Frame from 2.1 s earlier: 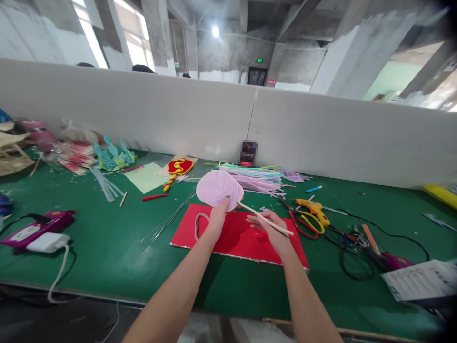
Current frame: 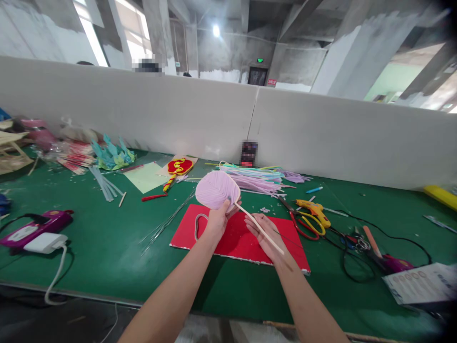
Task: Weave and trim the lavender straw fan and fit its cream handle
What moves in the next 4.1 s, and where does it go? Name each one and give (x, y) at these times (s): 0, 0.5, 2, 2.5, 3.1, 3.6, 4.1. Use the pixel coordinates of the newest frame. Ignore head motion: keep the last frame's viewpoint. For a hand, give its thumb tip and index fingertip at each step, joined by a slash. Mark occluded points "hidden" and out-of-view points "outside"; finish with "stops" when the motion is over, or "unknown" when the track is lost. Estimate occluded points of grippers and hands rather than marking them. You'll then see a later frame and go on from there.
lavender woven fan with cream trim: (218, 191) (218, 192) (201, 190) (200, 192) (207, 191) stops
thin metal wire: hidden hidden (284, 223) (267, 228) (265, 224) (268, 234) (241, 223)
left hand: (233, 200)/(233, 195) (233, 201)/(234, 196) (214, 193)/(214, 188) (214, 194)/(215, 189) (226, 198)/(224, 196) stops
right hand: (257, 217)/(256, 217) (257, 218)/(256, 219) (274, 214)/(274, 212) (260, 240)/(255, 253) (256, 227)/(262, 211) (260, 232)/(259, 224) (251, 242)/(241, 234)

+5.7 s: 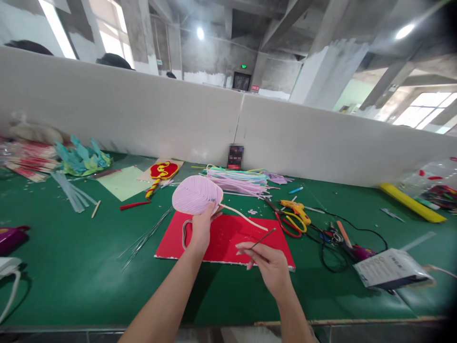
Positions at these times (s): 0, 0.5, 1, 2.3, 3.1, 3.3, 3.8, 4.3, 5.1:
lavender woven fan with cream trim: (197, 195) (204, 200) (204, 201) (206, 193) (205, 193) (204, 193) (208, 193) stops
thin metal wire: (258, 242) (241, 228) (247, 231) (255, 239) stops
left hand: (216, 202)/(214, 197) (213, 201)/(216, 196) (213, 202)/(216, 197) (222, 204)/(222, 198) (221, 204)/(222, 197) (221, 205)/(222, 198) (225, 207)/(226, 200) (228, 208)/(229, 200) (222, 204)/(226, 199)
right hand: (246, 251)/(240, 246) (257, 244)/(252, 240) (259, 244)/(256, 244) (268, 250)/(263, 248) (263, 250)/(262, 246) (267, 250)/(263, 245) (260, 246)/(261, 257) (258, 247)/(256, 260) (259, 247)/(256, 245)

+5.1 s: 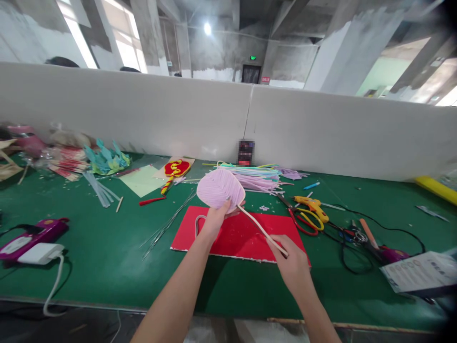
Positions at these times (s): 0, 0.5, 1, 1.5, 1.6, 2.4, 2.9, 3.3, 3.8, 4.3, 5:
thin metal wire: (266, 233) (258, 229) (258, 228) (261, 229) (261, 229) (262, 235) (266, 233) (262, 236) (264, 241) (264, 234) (267, 231)
left hand: (232, 200)/(236, 194) (231, 200)/(229, 195) (230, 200)/(228, 193) (232, 200)/(230, 194) (231, 200)/(228, 192) (236, 203)/(233, 195) (236, 204)/(233, 196) (236, 204)/(234, 196) (239, 207)/(236, 198) (237, 204)/(234, 195) (236, 204)/(233, 200)
right hand: (271, 243)/(267, 242) (261, 235)/(259, 238) (262, 235)/(262, 237) (267, 235)/(264, 235) (265, 236)/(265, 236) (264, 238)/(258, 241) (272, 238)/(265, 232) (263, 239)/(259, 240) (264, 243)/(261, 245) (268, 239)/(262, 236) (274, 229)/(274, 223)

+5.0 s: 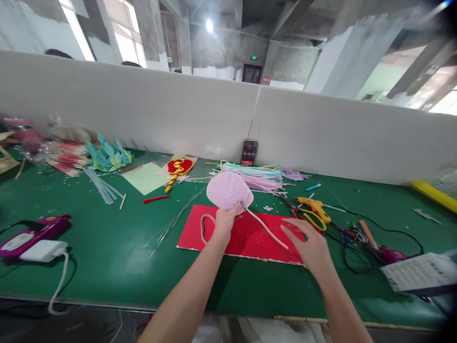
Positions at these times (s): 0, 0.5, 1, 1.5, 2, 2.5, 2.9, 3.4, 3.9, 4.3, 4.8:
lavender woven fan with cream trim: (229, 191) (226, 192) (236, 166) (240, 172) (239, 174) (238, 174) (239, 177) (239, 176) (241, 178) (237, 180) (234, 180)
thin metal wire: (273, 231) (263, 221) (270, 198) (271, 205) (269, 205) (270, 207) (270, 207) (270, 208) (270, 206) (268, 210) (265, 210)
left hand: (243, 204)/(239, 199) (238, 201)/(236, 198) (251, 176)/(246, 173) (253, 183)/(249, 180) (252, 187)/(248, 182) (250, 186)/(248, 182) (250, 188)/(248, 183) (251, 186)/(247, 182) (252, 187)/(248, 183) (249, 185)/(244, 183) (245, 186)/(240, 185)
right hand: (281, 228)/(281, 222) (255, 217)/(252, 218) (265, 194)/(262, 195) (266, 199)/(261, 202) (261, 201)/(259, 209) (264, 201)/(259, 204) (262, 201)/(259, 207) (262, 202)/(258, 207) (261, 200)/(258, 206) (261, 203)/(257, 205) (260, 208)/(255, 201)

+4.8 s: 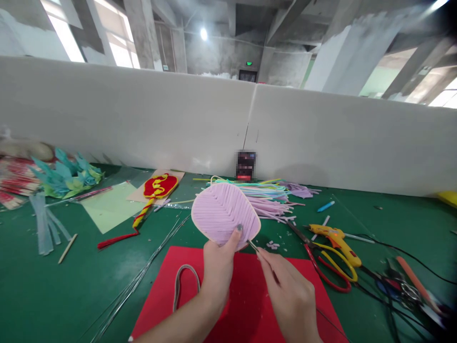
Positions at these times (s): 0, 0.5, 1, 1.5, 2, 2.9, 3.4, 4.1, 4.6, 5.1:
lavender woven fan with cream trim: (225, 216) (235, 211) (239, 211) (234, 216) (232, 216) (236, 206) (235, 219) (232, 209) stops
thin metal wire: (274, 272) (279, 266) (282, 263) (282, 268) (283, 269) (291, 266) (296, 266) (293, 271) (294, 272) (290, 269)
left hand: (241, 228)/(235, 221) (248, 227)/(243, 216) (246, 226)/(244, 213) (243, 226)/(241, 218) (244, 228)/(240, 218) (255, 231)/(253, 215) (248, 228)/(247, 209) (251, 228)/(236, 206) (249, 228)/(234, 204) (246, 228)/(232, 201)
right hand: (265, 265)/(258, 252) (262, 255)/(259, 265) (264, 253)/(262, 260) (270, 258)/(262, 254) (270, 258)/(263, 254) (272, 256)/(267, 257) (284, 263)/(281, 249) (279, 258)/(270, 256) (279, 259)/(273, 255) (276, 259)/(268, 260)

